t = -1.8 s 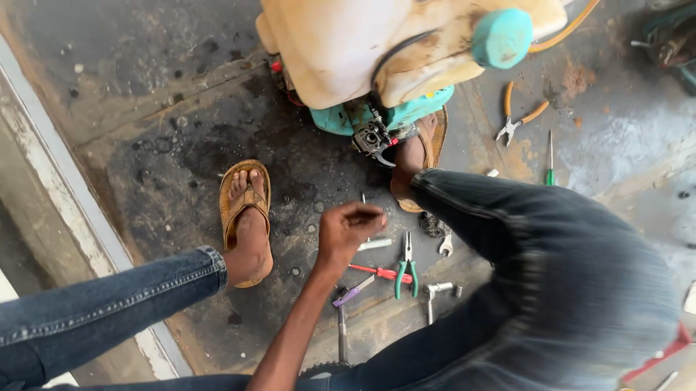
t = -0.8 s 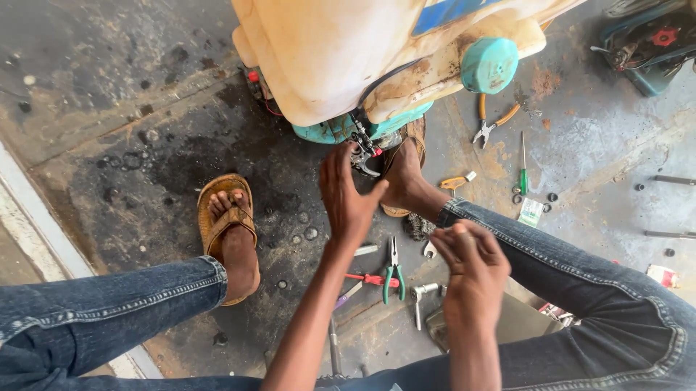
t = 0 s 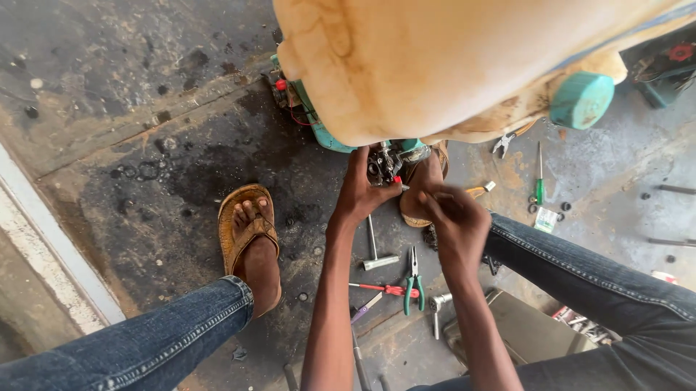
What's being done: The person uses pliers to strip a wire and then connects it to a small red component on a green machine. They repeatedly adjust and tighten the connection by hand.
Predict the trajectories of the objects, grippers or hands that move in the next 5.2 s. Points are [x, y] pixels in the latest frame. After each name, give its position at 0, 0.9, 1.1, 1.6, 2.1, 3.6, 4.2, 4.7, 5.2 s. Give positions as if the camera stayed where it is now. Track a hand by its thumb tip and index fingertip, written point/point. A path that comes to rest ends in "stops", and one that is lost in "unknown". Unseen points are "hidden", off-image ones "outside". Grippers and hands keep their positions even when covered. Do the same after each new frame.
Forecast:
small carburetor with red knob: [384, 166] [375, 169] [374, 168] [367, 167] [363, 168] [364, 169] [363, 169] [366, 166] [381, 167]
left hand: [403, 188]/[372, 129] [401, 193]/[374, 129] [401, 192]/[376, 131] [394, 188]/[375, 130] [394, 191]/[370, 131] [362, 160]/[375, 140] [372, 153]/[378, 154] [366, 147]/[374, 136] [374, 142]/[372, 140]
right hand: [421, 198]/[430, 188] [400, 180]/[406, 170] [399, 179]/[404, 171] [390, 177]/[394, 168] [382, 172]/[387, 167] [377, 163]/[383, 171] [369, 176]/[377, 165] [378, 165]/[383, 159] [389, 161]/[398, 154]

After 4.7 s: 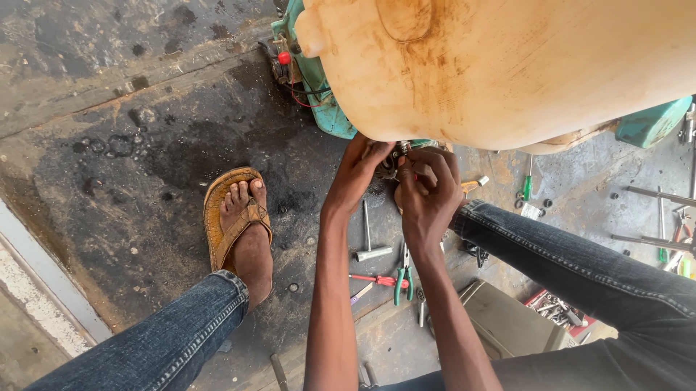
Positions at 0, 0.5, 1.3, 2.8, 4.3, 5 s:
small carburetor with red knob: [394, 162] [402, 161] [398, 160] [389, 162] [379, 160] [379, 157]
left hand: [390, 139]/[394, 126] [392, 131]/[384, 127] [391, 129]/[398, 141] [386, 138]/[384, 126] [375, 153]/[368, 144] [369, 148]/[365, 145]
right hand: [403, 160]/[408, 154] [412, 156]/[421, 148] [408, 152]/[411, 153] [404, 174]/[399, 142] [383, 176]/[388, 138] [380, 174]/[384, 138]

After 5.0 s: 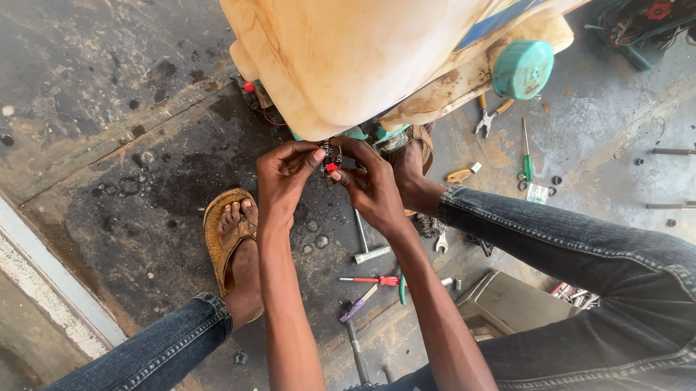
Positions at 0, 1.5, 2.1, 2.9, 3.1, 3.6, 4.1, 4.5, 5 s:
left hand: [321, 152]/[320, 150] [309, 153]/[305, 150] [314, 149]/[311, 144] [319, 153]/[321, 138] [323, 150]/[325, 132] [322, 146]/[325, 133] [322, 146]/[326, 133] [323, 148]/[326, 133] [331, 154]/[332, 140]
right hand: [335, 174]/[332, 140] [321, 172]/[324, 139] [321, 170]/[326, 139] [328, 171]/[332, 140] [328, 172]/[335, 139] [327, 172]/[336, 136] [326, 169]/[334, 135] [321, 171]/[333, 138] [345, 175]/[334, 140]

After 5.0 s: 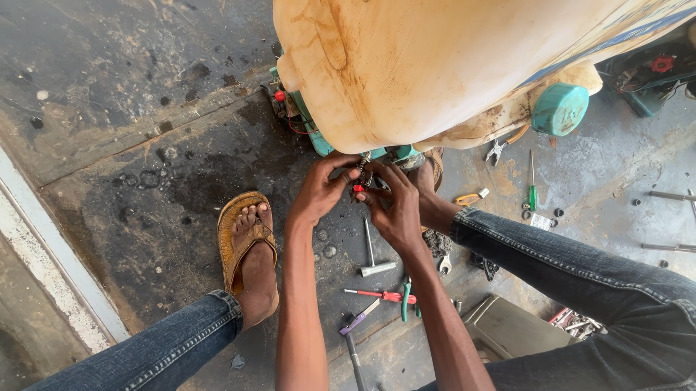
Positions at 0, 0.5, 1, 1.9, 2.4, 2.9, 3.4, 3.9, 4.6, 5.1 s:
left hand: [361, 172]/[362, 159] [359, 171]/[365, 159] [361, 168]/[365, 159] [361, 136]/[356, 128] [359, 143]/[360, 145] [363, 176]/[363, 158] [357, 174]/[357, 168] [358, 174]/[357, 152] [365, 177]/[367, 157] [364, 180]/[369, 158]
right hand: [374, 193]/[367, 160] [380, 194]/[375, 158] [370, 192]/[374, 164] [362, 199]/[368, 166] [367, 204]/[363, 168] [376, 196]/[373, 159] [376, 196]/[371, 159] [387, 196]/[375, 154] [395, 196]/[384, 158] [395, 198]/[382, 162]

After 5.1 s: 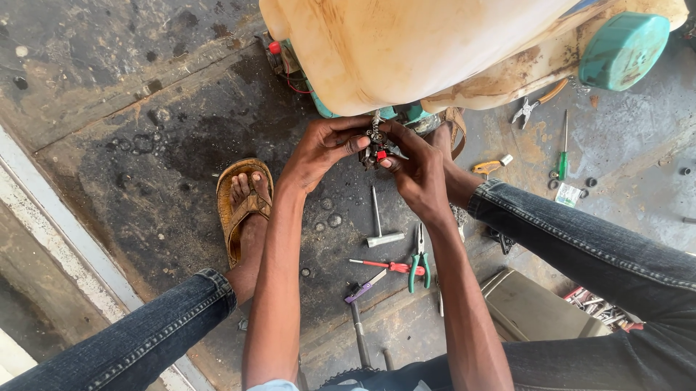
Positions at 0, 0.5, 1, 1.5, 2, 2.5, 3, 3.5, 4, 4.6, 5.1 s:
left hand: [365, 145]/[372, 119] [365, 139]/[366, 128] [359, 141]/[359, 132] [355, 138]/[359, 131] [356, 139]/[357, 133] [336, 138]/[352, 135] [339, 142]/[324, 148] [332, 145]/[323, 144] [335, 137]/[328, 136] [342, 136]/[358, 129] [350, 149]/[350, 138]
right hand: [401, 166]/[386, 124] [389, 158]/[385, 121] [393, 163]/[378, 119] [395, 167]/[373, 120] [383, 165]/[371, 123] [369, 162]/[373, 122] [369, 164]/[372, 119] [367, 166]/[368, 122] [368, 166]/[370, 124] [389, 167]/[372, 123] [391, 170]/[368, 125]

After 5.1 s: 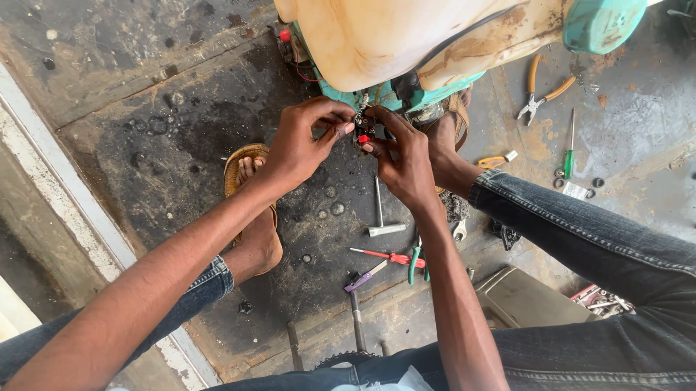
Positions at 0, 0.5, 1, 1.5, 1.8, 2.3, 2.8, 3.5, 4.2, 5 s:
left hand: [351, 129]/[352, 118] [357, 129]/[363, 109] [361, 117]/[365, 101] [368, 111]/[371, 103] [373, 107]/[366, 95] [354, 125]/[362, 120] [345, 130]/[355, 117] [343, 122]/[348, 111] [343, 113]/[353, 109] [343, 113]/[353, 109]
right hand: [391, 153]/[369, 106] [384, 147]/[371, 103] [389, 146]/[372, 103] [386, 149]/[370, 105] [388, 148]/[369, 107] [378, 150]/[366, 109] [362, 149]/[364, 111] [355, 152]/[359, 109] [366, 152]/[361, 110] [364, 152]/[363, 113]

